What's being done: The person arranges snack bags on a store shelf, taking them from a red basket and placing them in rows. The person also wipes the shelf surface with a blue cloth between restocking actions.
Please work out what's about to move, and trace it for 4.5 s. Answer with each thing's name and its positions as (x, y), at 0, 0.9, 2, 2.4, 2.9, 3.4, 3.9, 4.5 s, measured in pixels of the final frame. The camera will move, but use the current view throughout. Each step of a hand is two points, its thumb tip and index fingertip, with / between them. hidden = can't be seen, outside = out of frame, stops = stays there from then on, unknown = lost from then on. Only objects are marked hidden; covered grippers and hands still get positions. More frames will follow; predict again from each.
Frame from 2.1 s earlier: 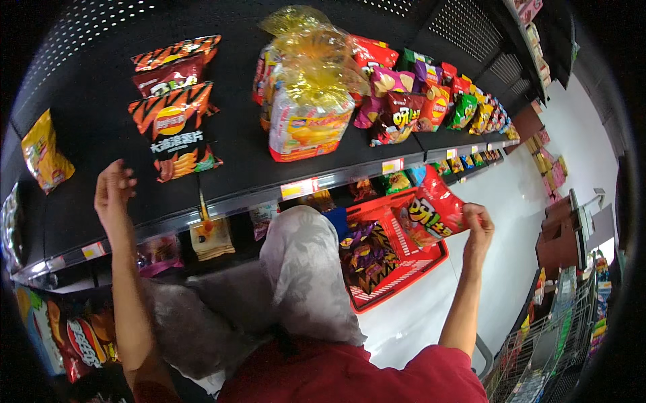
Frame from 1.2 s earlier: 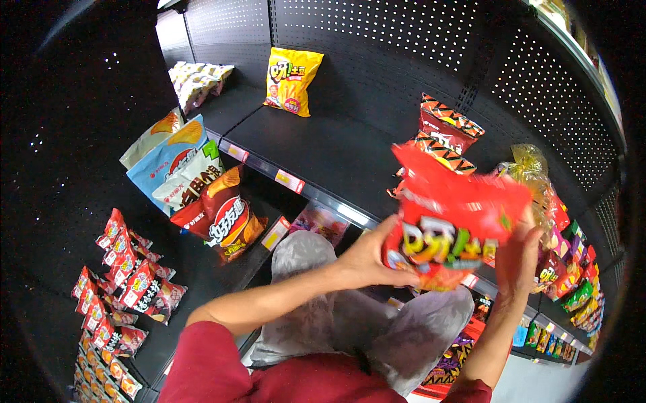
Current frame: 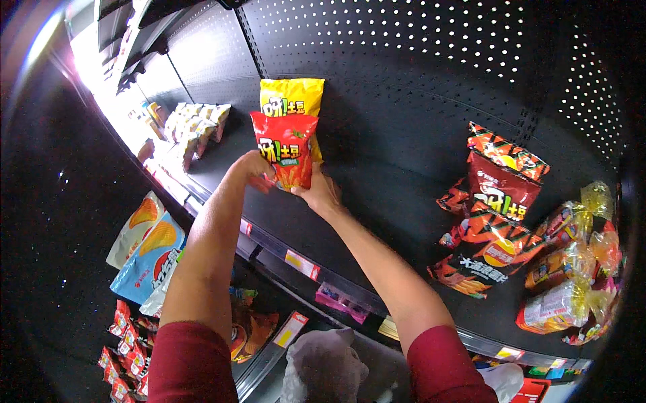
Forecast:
red potato stick snack bag: (285, 149) (272, 142) (277, 138) stops
yellow and black Lay's chip bag: hidden hidden hidden hidden hidden hidden outside (413, 269)
left hand: (275, 179)/(277, 171) (301, 170)/(264, 165) (398, 207)/(394, 190) (371, 226)/(369, 207) (390, 232)/(387, 216) outside/(497, 378) outside/(454, 378) (334, 357)/(344, 285)
right hand: (294, 190)/(312, 168) (334, 286)/(330, 271) outside outside outside unknown

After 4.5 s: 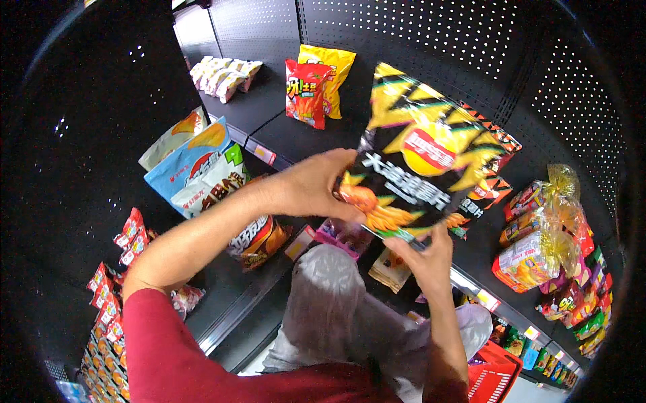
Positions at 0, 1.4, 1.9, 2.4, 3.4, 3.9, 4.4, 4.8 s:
yellow and black Lay's chip bag: (416, 161) (280, 108) (283, 103) stops
purple and black Lay's chip bag: (468, 359) (468, 359) (468, 359) (468, 359) (468, 359) (467, 358) (473, 370) (512, 373)
left hand: (361, 221)/(369, 170) (281, 103)/(277, 106) (292, 99)/(285, 103) (448, 180)/(432, 173) (448, 280)/(435, 277) (449, 280)/(436, 278) (448, 284)/(436, 281) (451, 311)/(459, 299)
right hand: (386, 240)/(413, 225) (293, 143)/(303, 124) (316, 167)/(319, 154) (408, 255)/(396, 259) (454, 392)/(460, 384) (466, 364)/(471, 356) (487, 377)/(488, 376) (534, 383)/(537, 380)

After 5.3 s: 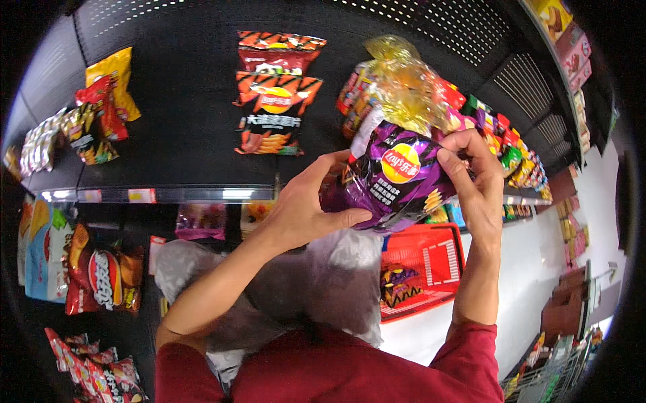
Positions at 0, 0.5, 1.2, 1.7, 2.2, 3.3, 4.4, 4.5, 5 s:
purple and black Lay's chip bag: (392, 177) (343, 195) (371, 241) (219, 142) (185, 115) (186, 79) stops
left hand: (368, 224)/(346, 156) (326, 229)/(307, 189) (311, 305)/(342, 246) (220, 204)/(208, 167) (183, 150)/(169, 131) (177, 100)/(160, 90) (174, 102)/(160, 98) stops
right hand: (443, 156)/(445, 155) (386, 157)/(389, 157) (403, 182)/(388, 170) (280, 200)/(278, 137) (196, 155)/(205, 122) (193, 105)/(207, 83) (195, 110)/(207, 88) (196, 110)/(207, 88) (190, 107)/(206, 91)

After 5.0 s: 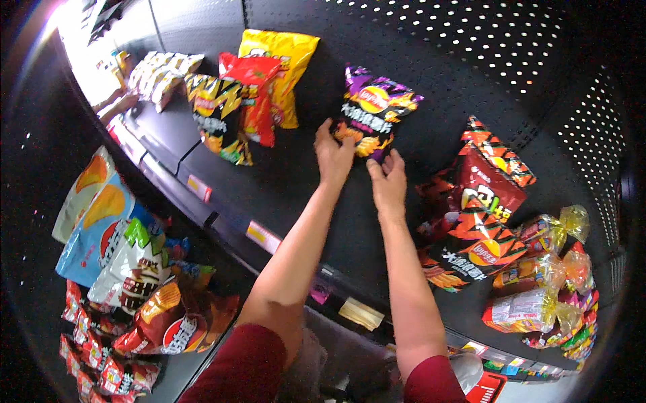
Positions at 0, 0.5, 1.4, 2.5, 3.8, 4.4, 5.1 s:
right hand: (371, 162)/(393, 151) (372, 264)/(378, 240) (371, 270)/(371, 255) (369, 270)/(371, 256) (364, 270)/(368, 255) stops

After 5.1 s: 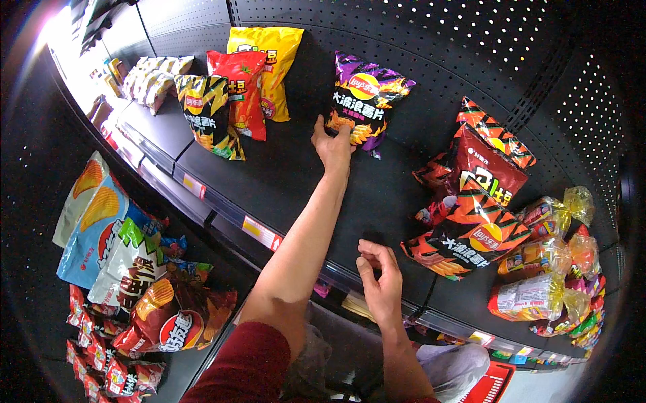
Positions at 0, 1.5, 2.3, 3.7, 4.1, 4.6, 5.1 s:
purple and black Lay's chip bag: hidden hidden outside (444, 391) (495, 401) outside (506, 354)
left hand: (348, 125)/(323, 116) (341, 126)/(319, 120) (380, 114)/(386, 110) (364, 169)/(370, 171) (396, 190)/(402, 196) (465, 393)/(498, 339) (422, 346)/(465, 296)
right hand: (361, 259)/(364, 245) (362, 257)/(364, 245) (361, 248)/(366, 238) (464, 397)/(459, 396) outside unknown

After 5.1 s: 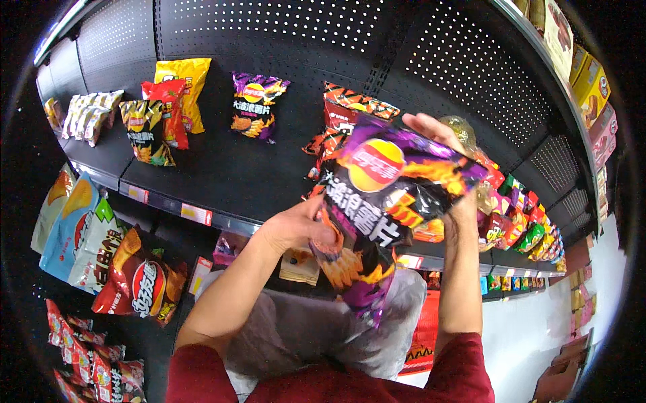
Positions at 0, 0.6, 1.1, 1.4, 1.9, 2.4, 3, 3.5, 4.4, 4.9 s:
purple and black Lay's chip bag: (382, 207) (294, 144) (256, 156) (248, 145) (244, 119) stops
left hand: (327, 241)/(352, 205) (283, 180)/(277, 153) (234, 180)/(237, 167) (227, 164)/(226, 154) (240, 156)/(222, 155) (242, 151)/(225, 149) (243, 149)/(223, 145) (248, 148)/(228, 140) (238, 149)/(240, 149) (245, 143)/(252, 151)
right hand: (436, 142)/(419, 119) (299, 170)/(326, 136) (257, 172)/(272, 148) (248, 161)/(264, 136) (242, 133)/(258, 120) (249, 148)/(267, 128) (252, 149)/(277, 130) (253, 148)/(270, 127) (278, 211)/(270, 208) (461, 295)/(455, 292)

